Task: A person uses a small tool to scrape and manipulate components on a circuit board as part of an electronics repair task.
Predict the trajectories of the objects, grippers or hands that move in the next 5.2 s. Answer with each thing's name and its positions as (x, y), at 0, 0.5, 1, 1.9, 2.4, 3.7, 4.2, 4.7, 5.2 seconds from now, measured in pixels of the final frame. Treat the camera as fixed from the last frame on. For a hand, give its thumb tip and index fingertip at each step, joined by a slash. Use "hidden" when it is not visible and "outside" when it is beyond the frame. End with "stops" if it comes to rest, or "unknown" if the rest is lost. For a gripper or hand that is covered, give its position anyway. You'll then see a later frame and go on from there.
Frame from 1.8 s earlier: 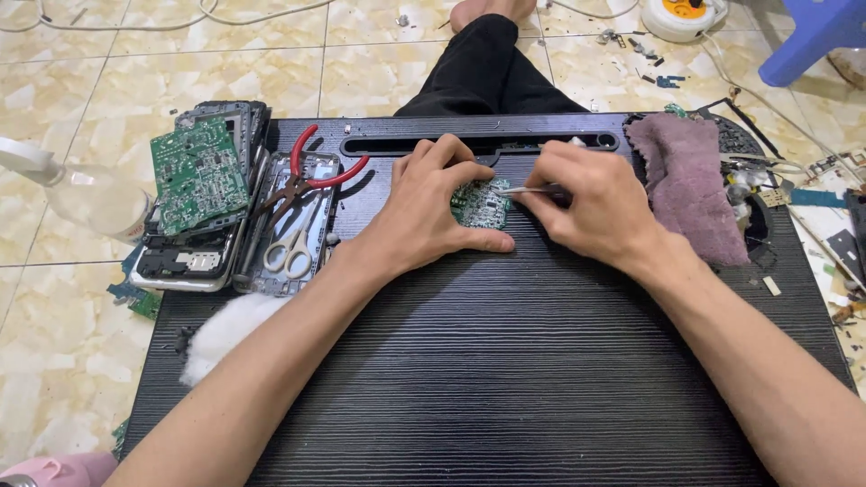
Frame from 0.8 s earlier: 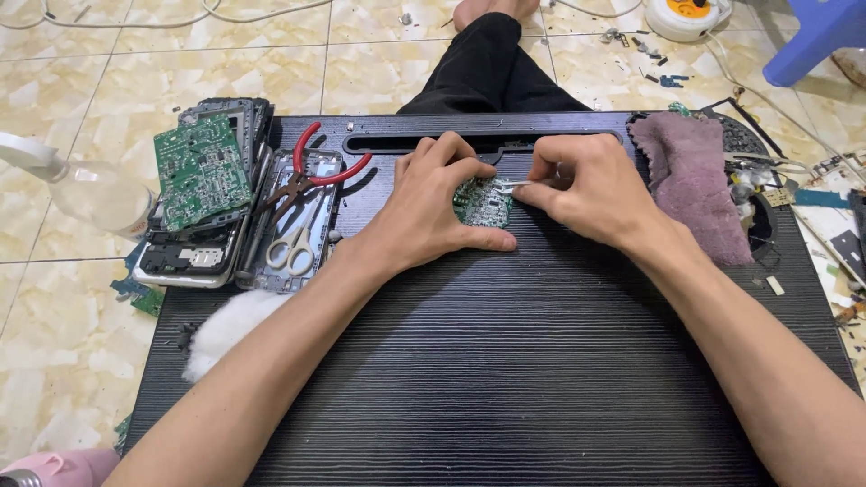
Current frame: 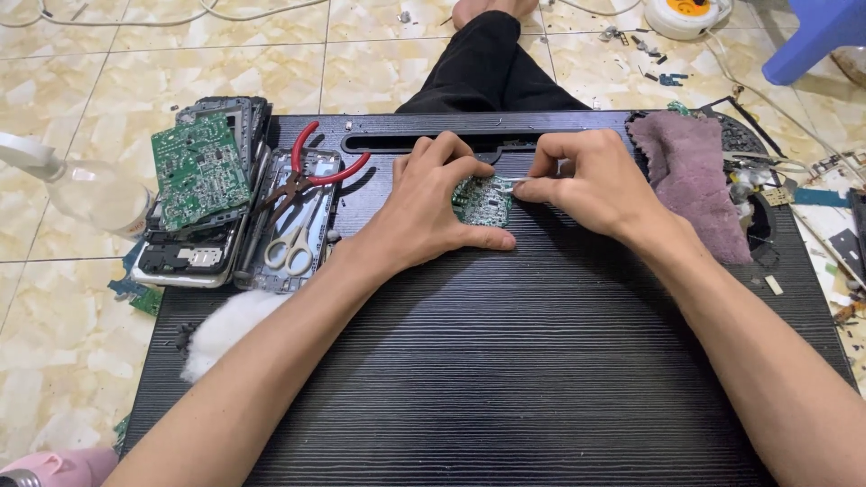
right hand: (523, 191)/(534, 188) (525, 187)/(530, 192) (525, 173)/(528, 166) (513, 175)/(519, 184) (513, 174)/(523, 185) stops

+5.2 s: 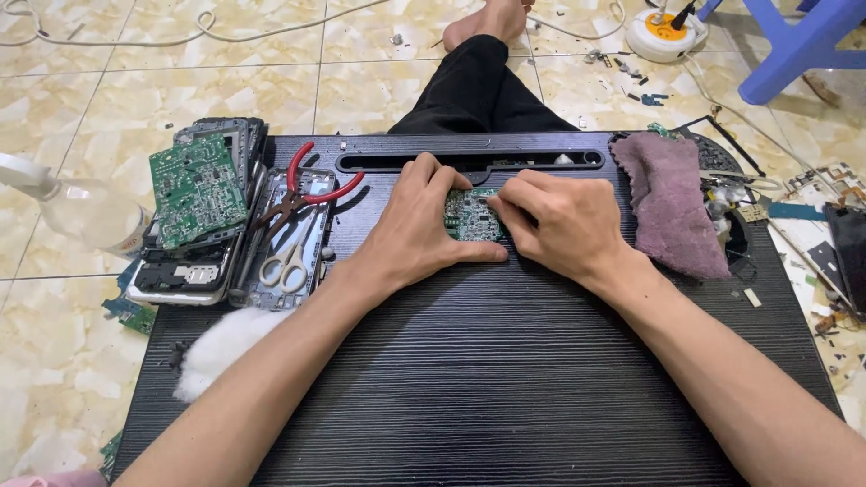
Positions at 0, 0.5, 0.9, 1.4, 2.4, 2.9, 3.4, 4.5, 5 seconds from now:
right hand: (501, 197)/(511, 209) (499, 195)/(511, 205) (495, 200)/(509, 208) (501, 193)/(510, 198) (498, 196)/(504, 193) (499, 196)/(508, 198) (499, 196)/(508, 199) stops

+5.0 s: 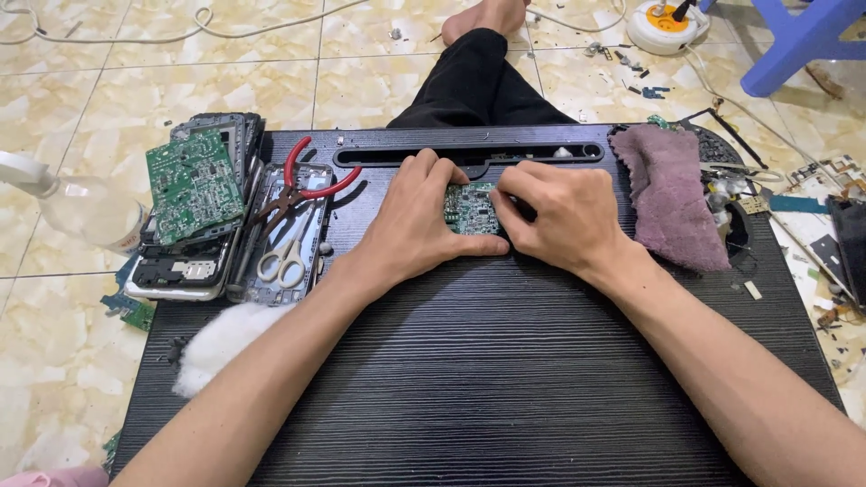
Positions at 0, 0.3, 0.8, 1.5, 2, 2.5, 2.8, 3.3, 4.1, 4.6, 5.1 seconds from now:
metal tweezers: hidden hidden hidden (483, 206) (488, 199) (486, 200) (487, 202) (529, 190) (486, 194) (503, 193) (521, 192)

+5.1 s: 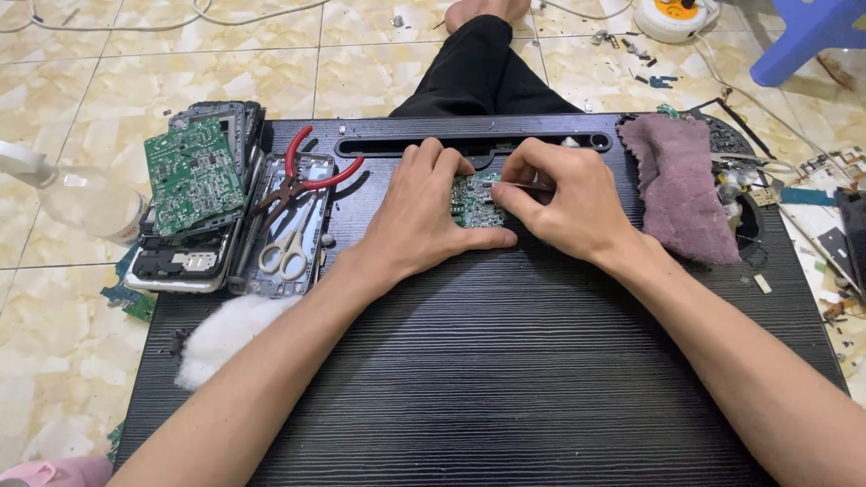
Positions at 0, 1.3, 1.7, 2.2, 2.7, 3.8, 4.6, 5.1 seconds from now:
small green circuit board: (478, 200) (477, 205) (478, 203) (439, 169) (411, 161) (444, 194) (477, 196) (475, 199)
metal tweezers: (528, 185) (547, 161) (575, 140) (668, 95) (443, 241) (569, 151) (569, 166) (548, 180)
purple cloth: (678, 187) (678, 187) (678, 187) (675, 191) (525, 249) (603, 206) (660, 208) (660, 208)
left hand: (514, 242)/(467, 178) (511, 246)/(469, 175) (514, 240)/(464, 177) (468, 201)/(419, 141) (413, 154)/(391, 126) (450, 175)/(438, 154) (502, 242)/(469, 168) (500, 239)/(464, 172)
right hand: (501, 190)/(507, 183) (519, 157)/(513, 151) (559, 110)/(533, 120) (622, 149)/(632, 133) (457, 282)/(442, 266) (547, 174)/(545, 167) (525, 168)/(518, 157) (502, 183)/(508, 173)

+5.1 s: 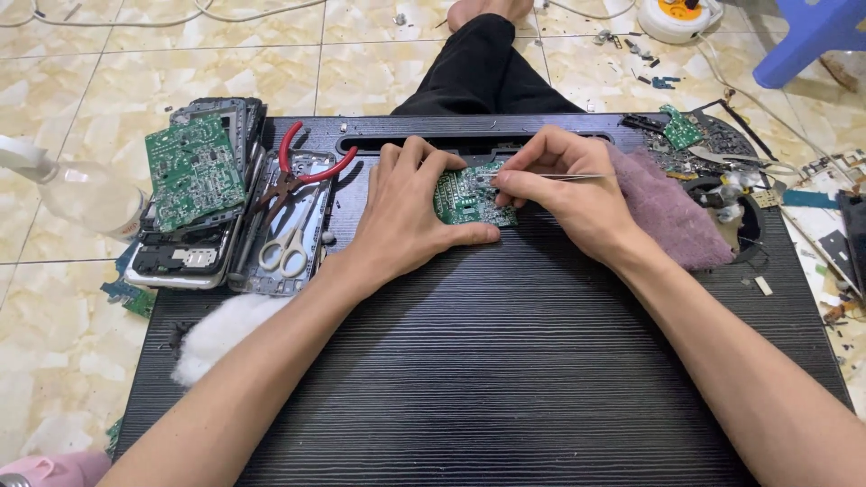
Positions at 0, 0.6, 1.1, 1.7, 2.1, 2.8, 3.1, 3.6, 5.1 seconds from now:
right hand: (500, 180)/(507, 170) (499, 188)/(506, 180) (500, 183)/(510, 179) (499, 182)/(511, 180) (499, 182)/(511, 181) (502, 186)/(516, 188) (502, 183)/(518, 184) (499, 190)/(513, 188) (493, 187)/(507, 185)

